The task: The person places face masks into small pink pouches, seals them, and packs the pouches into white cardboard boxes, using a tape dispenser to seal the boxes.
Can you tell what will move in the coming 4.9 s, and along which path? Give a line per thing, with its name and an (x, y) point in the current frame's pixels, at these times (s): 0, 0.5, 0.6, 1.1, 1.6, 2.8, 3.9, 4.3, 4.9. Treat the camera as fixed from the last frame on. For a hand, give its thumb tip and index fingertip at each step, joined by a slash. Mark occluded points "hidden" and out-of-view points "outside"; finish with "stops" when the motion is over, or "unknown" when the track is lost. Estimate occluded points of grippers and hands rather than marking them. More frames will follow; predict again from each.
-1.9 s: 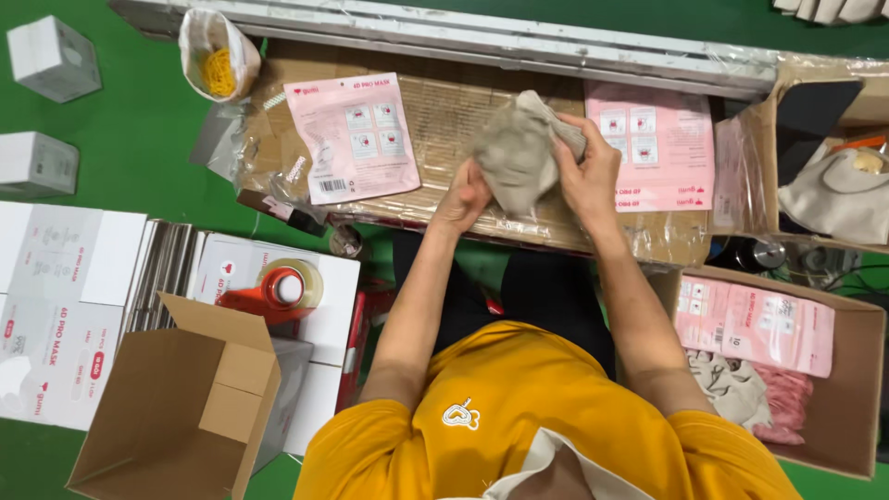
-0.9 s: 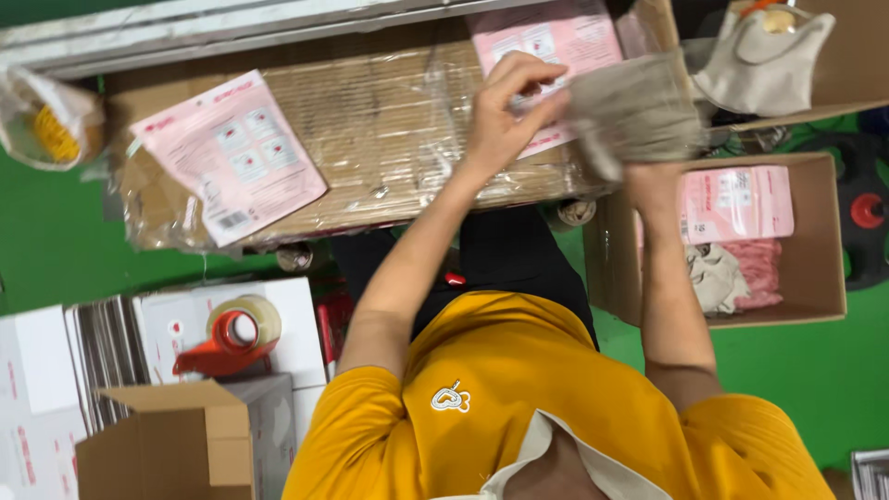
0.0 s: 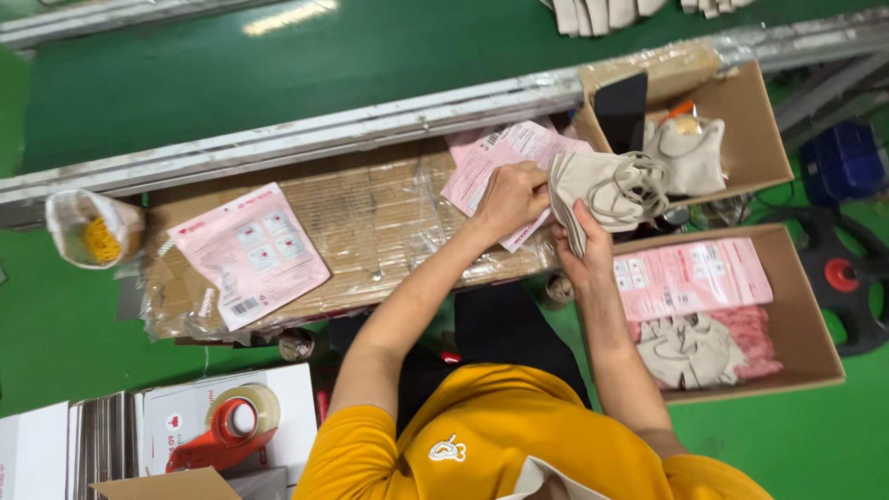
stack of beige face masks: (606, 192) (590, 176) (570, 165) (556, 223) hidden hidden hidden hidden hidden
stack of beige face masks: (604, 14) (604, 14) (604, 14) (604, 14) (604, 14) outside (422, 225) (412, 220) (408, 212)
pink mask pouch: (507, 174) (503, 168) (490, 178) (519, 227) (471, 237) (260, 258) stops
left hand: (547, 191)/(540, 190) (515, 159)/(515, 146) (518, 165)/(513, 127) (523, 248)/(500, 175) (477, 220)/(472, 195) (196, 228)/(197, 233) (440, 260)/(365, 197) (404, 237)/(349, 197) (383, 258)/(394, 212)
right hand: (580, 201)/(570, 193) (568, 178)/(585, 154) (558, 180)/(589, 148) (552, 239)/(541, 217) (505, 236)/(497, 204) (489, 2)/outside (431, 264)/(419, 204) (436, 232)/(434, 205) (429, 198)/(423, 176)

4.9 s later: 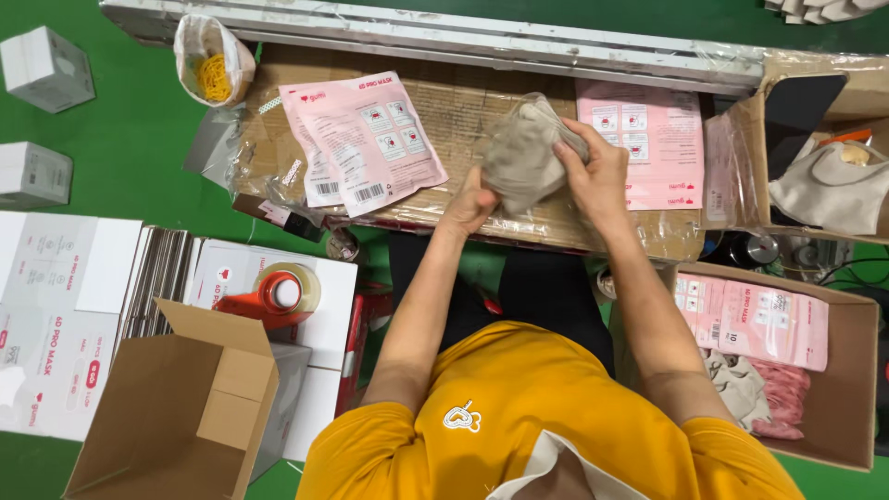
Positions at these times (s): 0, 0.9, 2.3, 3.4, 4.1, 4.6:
stack of beige face masks: (525, 153) (548, 222) (716, 163) hidden hidden hidden
pink mask pouch: (643, 144) (643, 144) (636, 159) (569, 196) (544, 166) (415, 126)
left hand: (483, 189)/(505, 148) (550, 218)/(569, 195) (664, 152)/(672, 99) (588, 171)/(587, 154) (553, 134)/(548, 129) (387, 67)/(348, 48)
right hand: (560, 145)/(563, 120) (552, 221)/(560, 167) (695, 178)/(741, 160) (608, 181)/(616, 163) (566, 133)/(586, 139) (546, 497)/(519, 459)

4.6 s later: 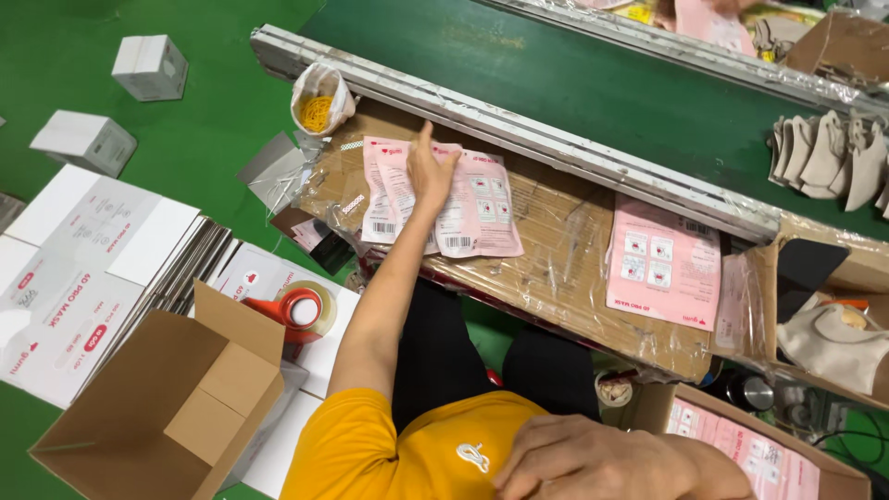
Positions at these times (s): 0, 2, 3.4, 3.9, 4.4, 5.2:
stack of beige face masks: (813, 153) hidden (533, 266) (588, 270) (548, 286) (803, 400)
pink mask pouch: (465, 201) (437, 206) stops
left hand: (457, 151)/(431, 129) (482, 267)/(499, 233) (527, 272)/(502, 217) (486, 265)/(496, 246) (535, 307)/(530, 254) (648, 331)/(647, 323)

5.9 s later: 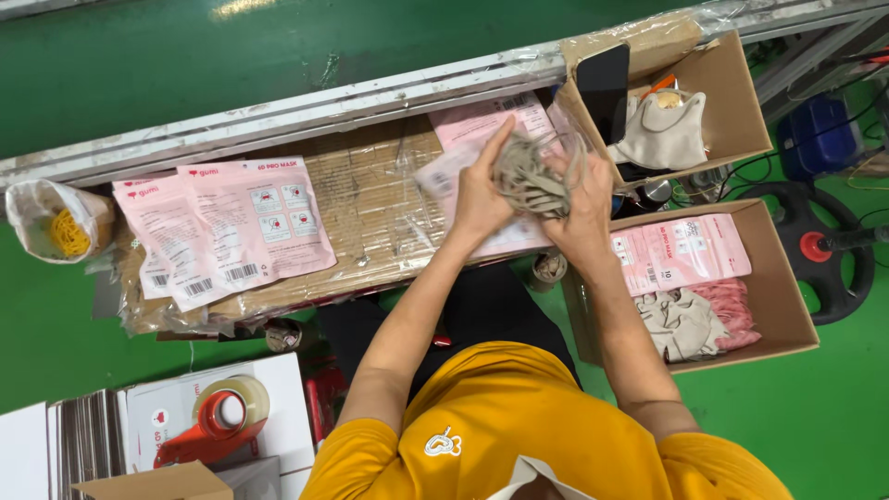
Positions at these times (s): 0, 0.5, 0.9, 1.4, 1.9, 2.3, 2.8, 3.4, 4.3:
stack of beige face masks: (532, 174) (534, 212) hidden hidden hidden hidden hidden hidden hidden
stack of beige face masks: outside outside outside outside outside outside (397, 223) (399, 227) (379, 223)
pink mask pouch: (479, 201) (475, 249) (456, 241) (426, 230) (291, 220) (304, 223) stops
left hand: (524, 183)/(507, 121) (509, 236)/(489, 178) (473, 220)/(464, 200) (417, 181)/(421, 206) (232, 178)/(182, 178) (280, 147)/(218, 118) (431, 247)/(371, 173) (426, 234)/(414, 211) (425, 234)/(401, 212)
right hand: (551, 198)/(575, 149) (529, 233)/(522, 212) (491, 216)/(480, 198) (453, 198)/(444, 164) outside outside (455, 256)/(429, 156) (446, 219)/(436, 194) (440, 211)/(443, 167)

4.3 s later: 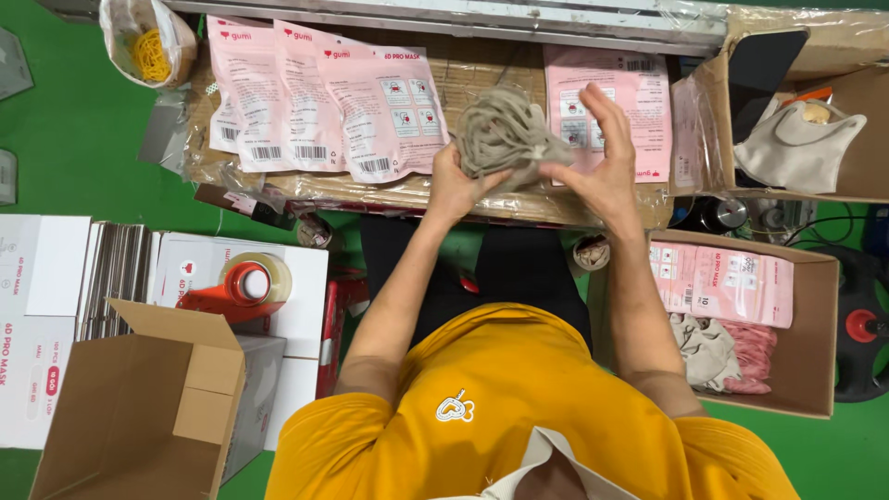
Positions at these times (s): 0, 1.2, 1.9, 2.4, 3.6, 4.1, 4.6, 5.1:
stack of beige face masks: (506, 136) (789, 189) (692, 157) (682, 202) hidden hidden hidden hidden
pink mask pouch: (307, 97) (307, 97) (307, 97) (307, 97) (307, 97) (307, 97) (334, 64) (415, 67)
pink mask pouch: (383, 111) (383, 111) (383, 111) (383, 111) (383, 111) (383, 111) (402, 159) (444, 79)
pink mask pouch: (611, 111) (609, 112) (618, 116) (640, 216) (581, 171) (464, 83) (407, 76) (454, 121)
left hand: (508, 171)/(491, 138) (632, 163)/(636, 150) (626, 125)/(639, 107) (642, 192)/(646, 115) (615, 148)/(613, 140) (419, 30)/outside (414, 107)/(323, 68) (465, 195)/(345, 116)
right hand: (541, 151)/(567, 103) (728, 202)/(768, 181) (662, 170)/(709, 150) (666, 217)/(667, 189) (621, 149)/(638, 152) (479, 116)/(526, 42) (436, 100)/(474, 30) (484, 161)/(483, 70)

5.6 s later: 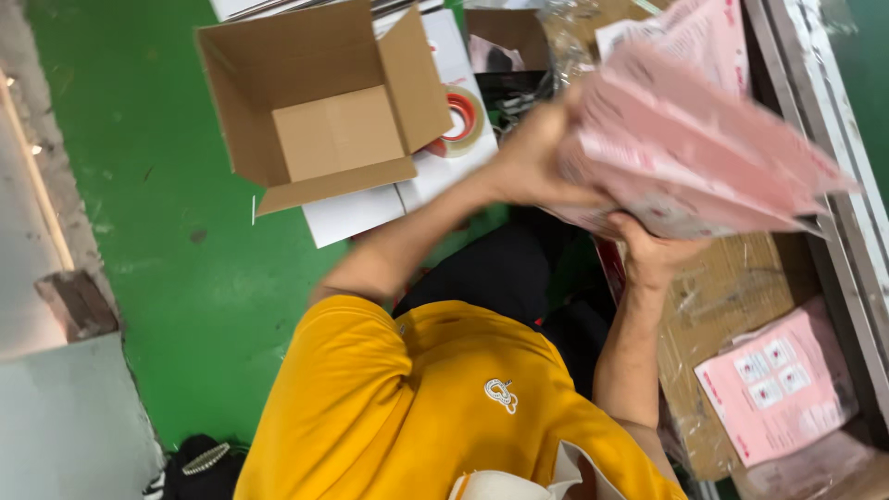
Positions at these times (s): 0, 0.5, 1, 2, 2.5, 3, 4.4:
stack of beige face masks: hidden hidden hidden hidden outside outside (736, 274)
pink mask pouch: (699, 42) (699, 42) (664, 59) (284, 82) (538, 146) stops
pink mask pouch: (681, 187) (323, 131) (322, 137) hidden hidden hidden hidden
left hand: (603, 196)/(609, 81) (300, 120)/(312, 105) (418, 65)/(402, 49) (265, 78)/(274, 48) unknown
right hand: (608, 216)/(674, 173) (533, 212)/(562, 151) (655, 117)/(741, 108) (598, 185)/(622, 152) (860, 189)/outside outside (677, 278)/(716, 270)

